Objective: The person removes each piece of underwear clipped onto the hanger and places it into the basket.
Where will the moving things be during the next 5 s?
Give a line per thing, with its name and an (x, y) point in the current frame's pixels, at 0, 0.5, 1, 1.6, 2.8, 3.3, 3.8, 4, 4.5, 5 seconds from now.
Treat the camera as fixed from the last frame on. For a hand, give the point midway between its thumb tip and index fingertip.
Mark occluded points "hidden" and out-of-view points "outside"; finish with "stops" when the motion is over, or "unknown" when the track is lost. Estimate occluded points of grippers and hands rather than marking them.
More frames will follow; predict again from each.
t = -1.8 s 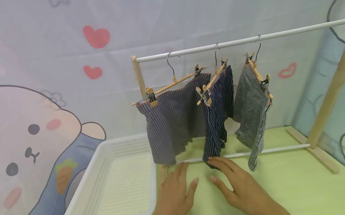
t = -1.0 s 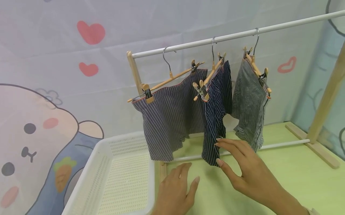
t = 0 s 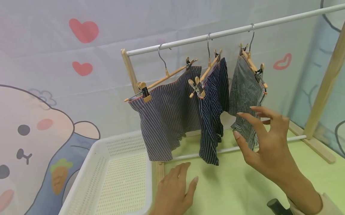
wooden clip hanger: (251, 62) (251, 62) (251, 62) (249, 63) (244, 57) (244, 57) (244, 58) (244, 57) (244, 56) (249, 51)
light gray striped underwear: (246, 99) (246, 99) (246, 99) (243, 107) (246, 110) (246, 110) (247, 110) (251, 110) (251, 105) (253, 102)
left hand: (196, 166) (195, 166) (198, 172) (203, 176) (211, 173) (210, 170) (205, 162) stops
right hand: (238, 123) (259, 107) (257, 90) (250, 79) (237, 75) (237, 78) (237, 77) (239, 76) (243, 73) (246, 72)

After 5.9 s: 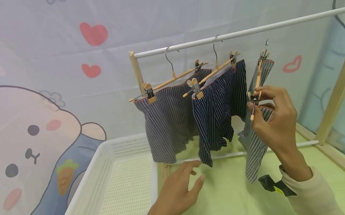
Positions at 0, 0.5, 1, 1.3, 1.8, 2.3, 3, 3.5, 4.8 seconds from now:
wooden clip hanger: (259, 77) (261, 83) (258, 90) (256, 98) (245, 109) (243, 114) (237, 122) (237, 125) (227, 136)
light gray striped underwear: (252, 133) (255, 143) (253, 157) (245, 166) (256, 122) (254, 126) (250, 135) (251, 139) (243, 152)
left hand: (205, 164) (210, 163) (213, 160) (216, 161) (224, 164) (222, 163) (219, 164) (204, 158) (201, 156)
right hand: (252, 99) (252, 106) (242, 113) (237, 119) (224, 131) (218, 138) (211, 145) (209, 149) (201, 160)

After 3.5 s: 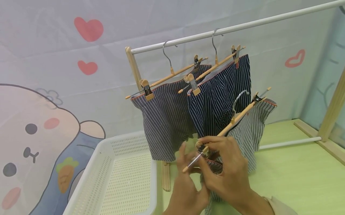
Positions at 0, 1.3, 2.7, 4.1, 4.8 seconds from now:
wooden clip hanger: (233, 122) (223, 134) (211, 142) (208, 146) (208, 147)
light gray striped underwear: (247, 137) (240, 151) (210, 173) (205, 176) (205, 177)
left hand: (199, 156) (196, 154) (181, 147) (175, 151) (174, 152)
right hand: (204, 147) (196, 158) (213, 139) (209, 143) (209, 144)

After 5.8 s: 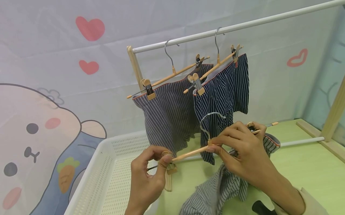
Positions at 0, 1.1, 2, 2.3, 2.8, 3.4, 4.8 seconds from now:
wooden clip hanger: (210, 146) (210, 145) (199, 142) (196, 141) (196, 142) (197, 144) (200, 144)
light gray striped underwear: (225, 185) (230, 186) (229, 177) (228, 176) (230, 176) (231, 179) (245, 198)
left hand: (176, 152) (184, 154) (171, 154) (168, 153) (169, 153) (170, 151) (170, 149)
right hand: (212, 144) (211, 143) (228, 127) (233, 126) (234, 130) (234, 129) (239, 122)

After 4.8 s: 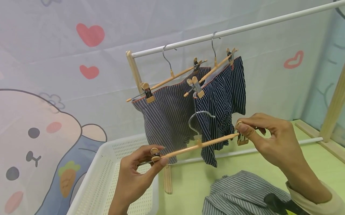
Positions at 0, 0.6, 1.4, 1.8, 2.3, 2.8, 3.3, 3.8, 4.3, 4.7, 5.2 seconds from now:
wooden clip hanger: (199, 145) (199, 144) (207, 140) (209, 135) (219, 125) (227, 104) (232, 82) (238, 67) (239, 62) (240, 55) (242, 61)
left hand: (170, 151) (170, 151) (175, 151) (180, 148) (191, 140) (202, 123) (212, 100) (219, 84) (221, 75) (224, 68) (227, 70)
right hand: (237, 123) (236, 124) (239, 118) (241, 117) (247, 115) (242, 122) (240, 123) (239, 125) (238, 126) (239, 127) (241, 127)

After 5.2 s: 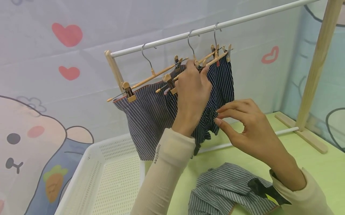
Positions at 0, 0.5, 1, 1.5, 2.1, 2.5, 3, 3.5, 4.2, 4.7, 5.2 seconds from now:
left hand: (204, 68) (204, 68) (206, 72) (201, 83) (200, 99) (201, 108) (202, 121) (205, 127) (224, 150) (227, 170) (226, 182)
right hand: (218, 121) (217, 121) (216, 119) (216, 118) (217, 118) (216, 119) (216, 119) (215, 120) (214, 123) (213, 127) (209, 125)

